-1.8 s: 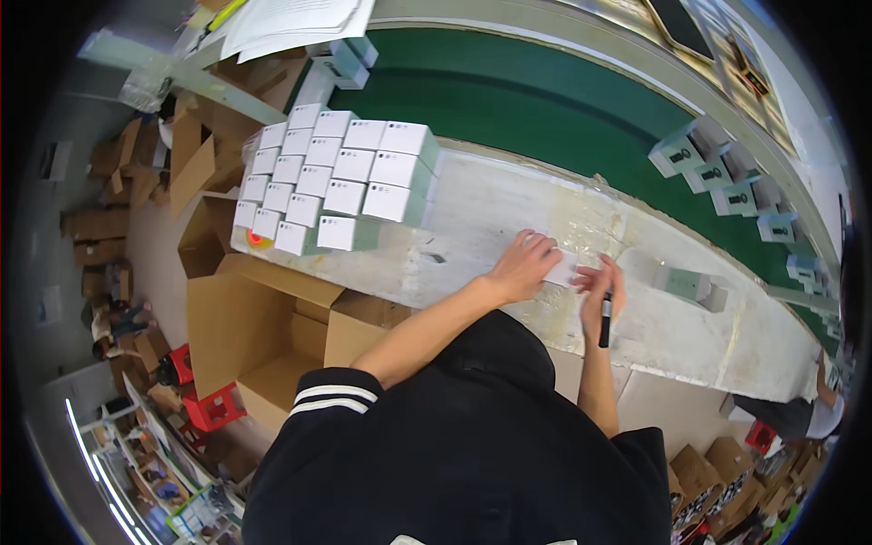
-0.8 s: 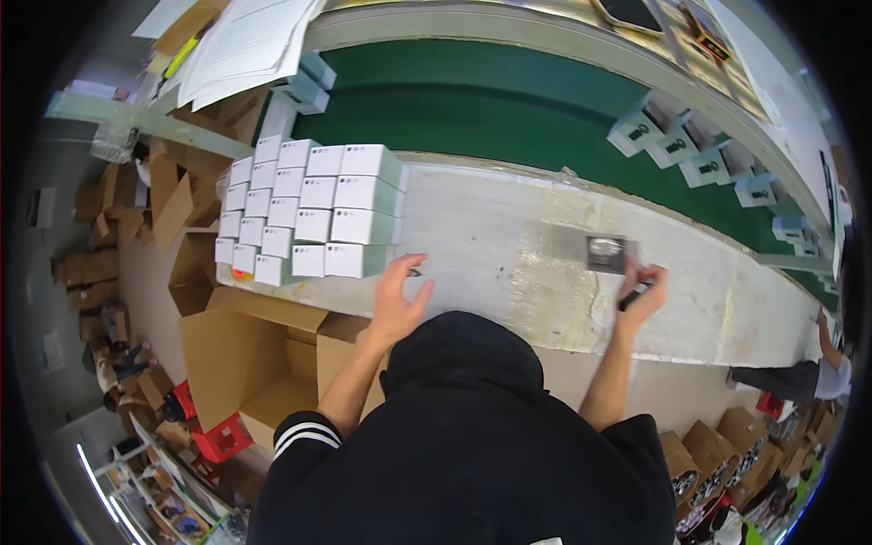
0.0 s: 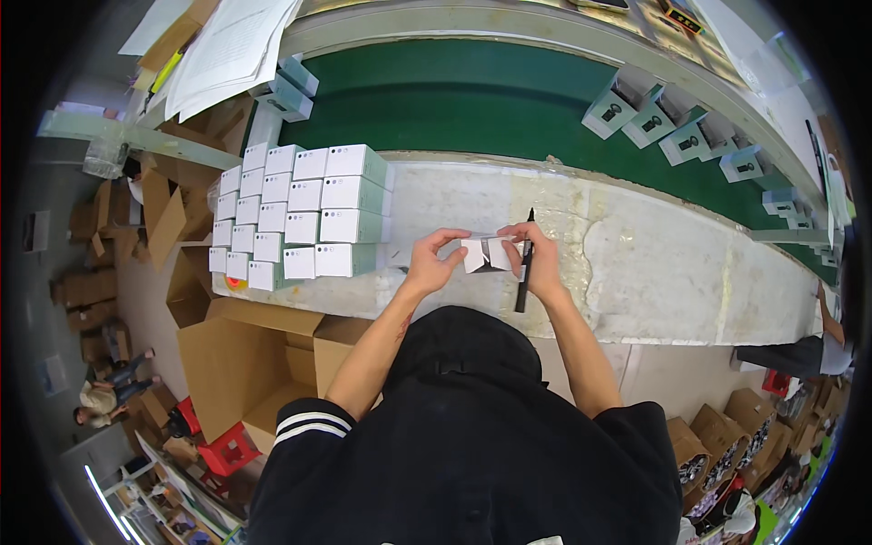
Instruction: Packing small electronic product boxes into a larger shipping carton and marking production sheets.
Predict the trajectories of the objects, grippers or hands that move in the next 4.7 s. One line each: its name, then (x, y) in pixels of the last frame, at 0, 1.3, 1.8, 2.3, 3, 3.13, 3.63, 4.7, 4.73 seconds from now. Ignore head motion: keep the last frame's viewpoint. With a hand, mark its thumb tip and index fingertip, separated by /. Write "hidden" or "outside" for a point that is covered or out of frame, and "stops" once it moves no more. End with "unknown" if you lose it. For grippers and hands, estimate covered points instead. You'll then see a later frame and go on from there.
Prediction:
black marker pen: (525, 262) (518, 293) (516, 286) (481, 320) (450, 314) (453, 297) (473, 289) (537, 302) (538, 302)
small white and green product box: (486, 255) (490, 255) (482, 259) (427, 306) (330, 335) (271, 341) (218, 284) stops
left hand: (468, 252)/(471, 236) (475, 275)/(479, 264) (474, 277)/(479, 266) (451, 310)/(426, 287) (377, 342)/(337, 321) (322, 344)/(272, 327) (252, 281)/(221, 279) (301, 207)/(297, 204) (294, 186)/(289, 183)
right hand: (509, 242)/(511, 232) (505, 280)/(502, 268) (504, 272)/(501, 261) (453, 303)/(464, 282) (403, 302)/(405, 305) (413, 283)/(416, 286) (440, 276)/(444, 279) (520, 275)/(518, 276) (523, 275)/(521, 276)

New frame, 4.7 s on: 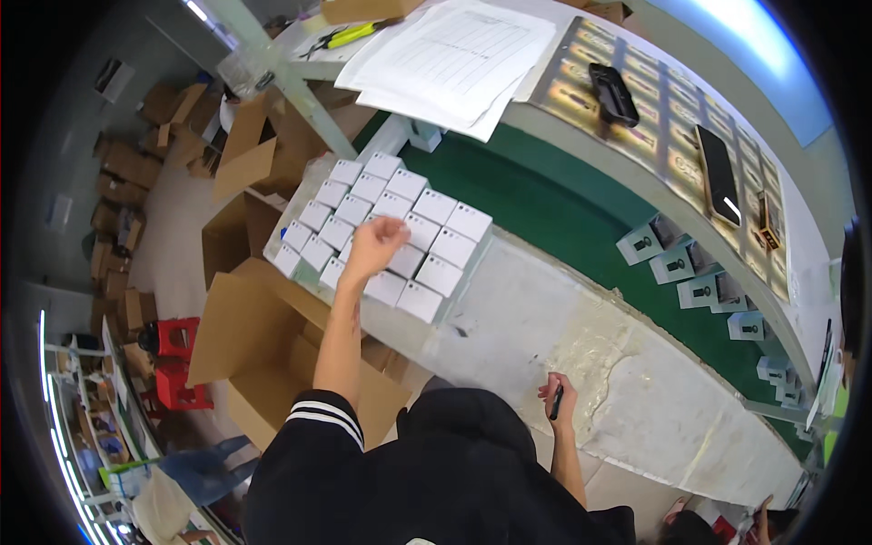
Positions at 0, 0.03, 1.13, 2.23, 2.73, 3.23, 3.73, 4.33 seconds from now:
black marker pen: (556, 401) (556, 400) (540, 411) (539, 362) (536, 368) (557, 393) (575, 403) (569, 409)
small white and green product box: (424, 136) (424, 136) hidden (508, 220) (560, 321) (547, 364) (553, 382) (561, 381)
small white and green product box: hidden hidden hidden (532, 199) (546, 305) (562, 325) stops
left hand: (406, 240)/(401, 234) (408, 218)/(403, 212) (428, 120)/(421, 112) (518, 178)/(506, 174) (556, 324)/(544, 324) (532, 363)/(534, 342) (543, 380)/(553, 364) (537, 389)/(556, 368)
right hand: (552, 374)/(548, 373) (553, 375)/(550, 374) (540, 389)/(541, 394) (538, 341)/(552, 340) (526, 362)/(547, 353) (547, 383)/(566, 377) (557, 386)/(573, 374) (556, 397)/(568, 386)

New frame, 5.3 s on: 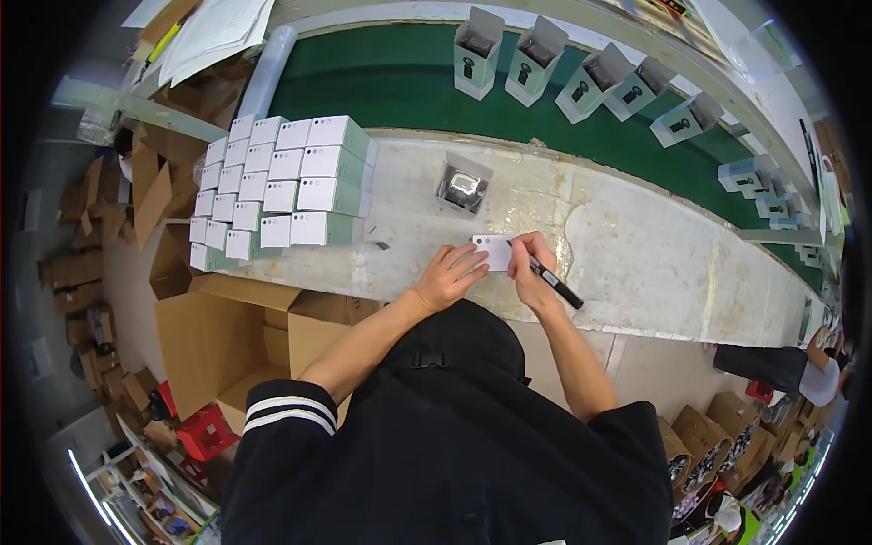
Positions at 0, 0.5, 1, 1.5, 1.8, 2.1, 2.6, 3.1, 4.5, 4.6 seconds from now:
black marker pen: (549, 278) (555, 264) (520, 216) (525, 221) (530, 229) (518, 223) (525, 255) (506, 241) (480, 269) (481, 266)
small white and green product box: (492, 252) (489, 249) (413, 277) (226, 296) (211, 264) (217, 276) (217, 267) stops
small white and green product box: (463, 185) (463, 185) (459, 185) (462, 187) (460, 190) (451, 188) (454, 216) (459, 223) (446, 213) (448, 211)
left hand: (477, 277)/(484, 267) (481, 276)/(482, 267) (432, 291)/(447, 261) (235, 319)/(239, 289) (234, 292)/(213, 275) (254, 279)/(253, 287) (314, 287)/(312, 279) (457, 226)/(461, 206) (438, 245)/(444, 232) (440, 240)/(444, 228)
right hand: (514, 244)/(513, 243) (509, 243)/(504, 244) (486, 195)/(508, 191) (498, 198)/(511, 199) (503, 203)/(514, 204) (495, 202)/(503, 199) (494, 228)/(500, 230) (475, 228)/(490, 205) (468, 251)/(468, 239) (470, 248)/(470, 236)

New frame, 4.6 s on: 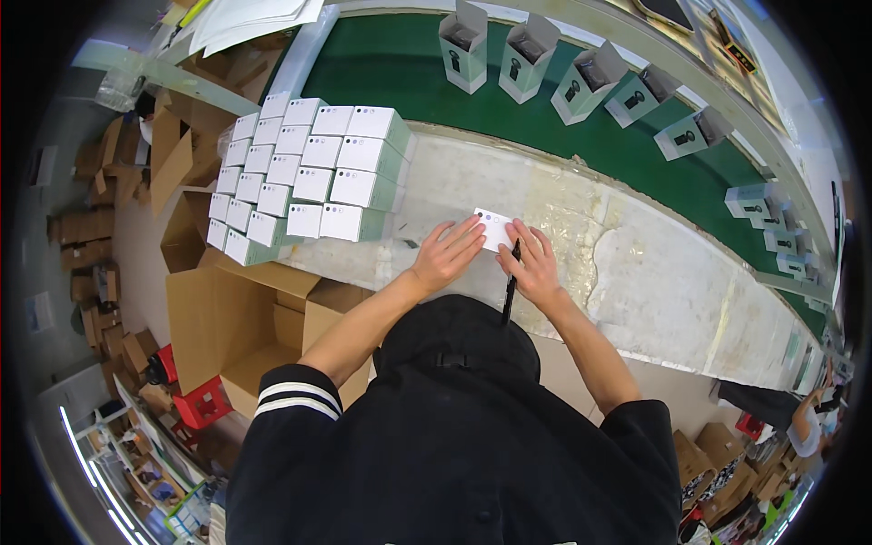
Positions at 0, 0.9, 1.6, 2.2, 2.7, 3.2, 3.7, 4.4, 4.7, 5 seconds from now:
black marker pen: (511, 281) (537, 248) (567, 256) (478, 117) (467, 68) (526, 228) (515, 252) (503, 268) (507, 268) (499, 266)
small white and green product box: (495, 230) (471, 231) (270, 282) (263, 257) stops
small white and green product box: (525, 60) (525, 60) (525, 60) (525, 60) (433, 45) (459, 180) (467, 243) (465, 248) (468, 253) (464, 240)
left hand: (473, 249)/(480, 239) (507, 258)/(484, 230) (330, 306)/(290, 282) (317, 267)/(306, 264) (320, 278)/(315, 273) (422, 256)/(428, 246) (468, 242)/(473, 229) (463, 273)/(462, 236) (466, 273)/(465, 239) (465, 264)/(463, 230)
right hand: (501, 260)/(504, 249) (504, 221)/(505, 224) (542, 233)/(535, 237) (454, 98)/(465, 97) (454, 69)/(456, 73) (508, 200)/(519, 210) (488, 243)/(497, 223) (484, 262)/(485, 246) (486, 264)/(490, 247) (484, 256)/(487, 243)

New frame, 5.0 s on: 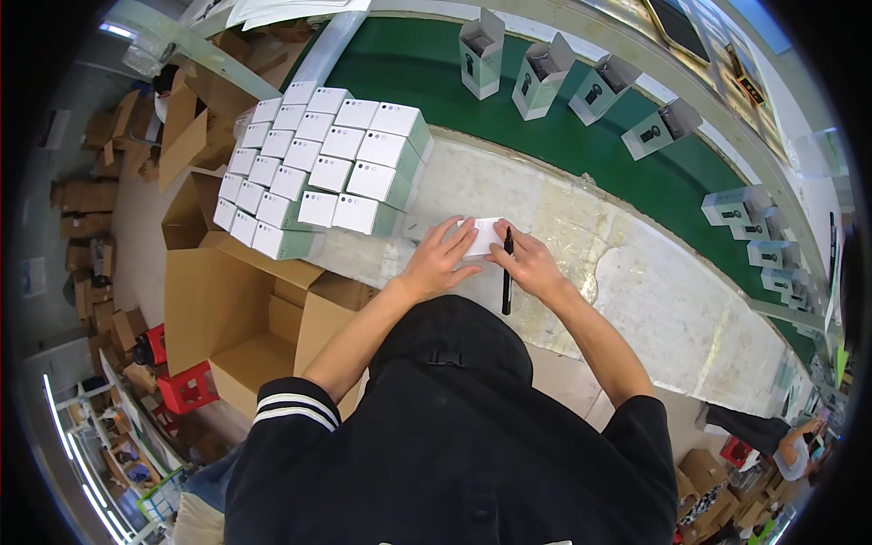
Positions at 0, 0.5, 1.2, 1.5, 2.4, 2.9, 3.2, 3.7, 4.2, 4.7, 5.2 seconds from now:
black marker pen: (507, 271) (510, 277) (517, 285) (521, 280) (546, 271) (535, 257) (528, 264) (522, 262) (515, 117) (525, 110) (548, 257)
small white and green product box: (482, 237) (485, 243) (490, 246) (485, 244) (480, 248) (476, 246) (469, 243) (366, 266) (307, 250) (303, 244) (303, 244)
small white and green product box: (540, 79) (540, 79) (540, 79) (540, 79) (540, 79) (540, 79) (540, 79) (540, 79) (540, 79) (473, 73) (481, 214)
left hand: (473, 267)/(475, 233) (474, 268)/(478, 250) (474, 269)/(482, 257) (468, 268)/(488, 256) (468, 272)/(490, 262) (470, 272)/(488, 261) (474, 269)/(472, 255) (379, 274)/(356, 263) (331, 258)/(313, 249) (394, 246)/(390, 236) (462, 216)/(465, 202)
right hand: (493, 261)/(497, 248) (495, 265)/(502, 257) (503, 269)/(505, 258) (501, 268)/(514, 256) (526, 244)/(519, 239) (502, 235)/(499, 234) (515, 237)/(509, 242) (501, 236)/(496, 244) (490, 94)/(505, 105) (507, 101)/(515, 102) (517, 248)/(522, 242)

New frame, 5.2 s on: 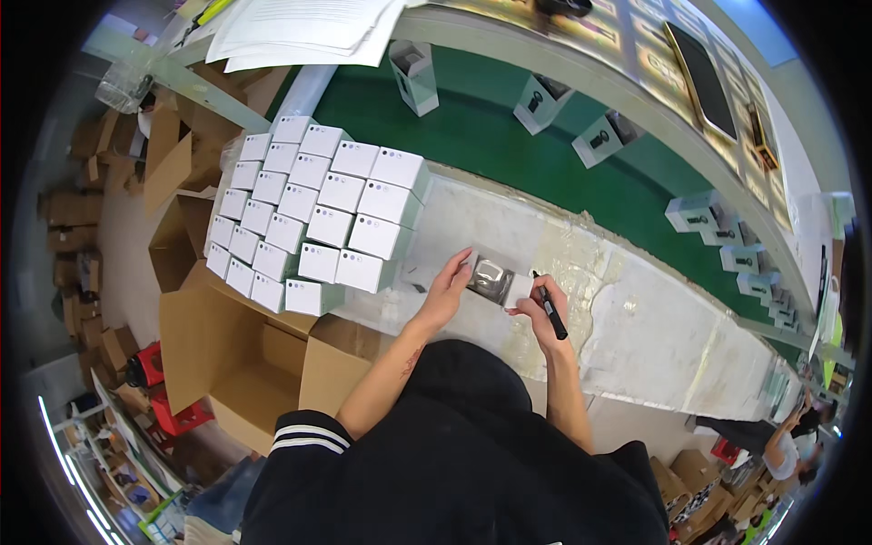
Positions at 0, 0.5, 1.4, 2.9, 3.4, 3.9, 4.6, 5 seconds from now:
black marker pen: (550, 308) (536, 299) (515, 323) (515, 326) (514, 272) (376, 112) (500, 154) (530, 281)
small white and green product box: (490, 278) (490, 289) (496, 285) (495, 284) (413, 321) (354, 317) (358, 306) (348, 293)
small white and green product box: (414, 78) (414, 78) (414, 78) (414, 78) (414, 78) (346, 89) (448, 123) (487, 231)
left hand: (466, 267)/(467, 249) (481, 288)/(482, 268) (479, 307)/(486, 287) (494, 315)/(489, 298) (427, 338)/(401, 319) (373, 329)/(351, 325) (298, 292)/(315, 272) (370, 324)/(375, 320)
right hand: (520, 299)/(525, 293) (509, 290)/(526, 267) (502, 310)/(506, 300) (500, 313)/(504, 301) (494, 238)/(497, 241) (379, 79)/(382, 73) (492, 133)/(493, 128) (525, 265)/(529, 266)

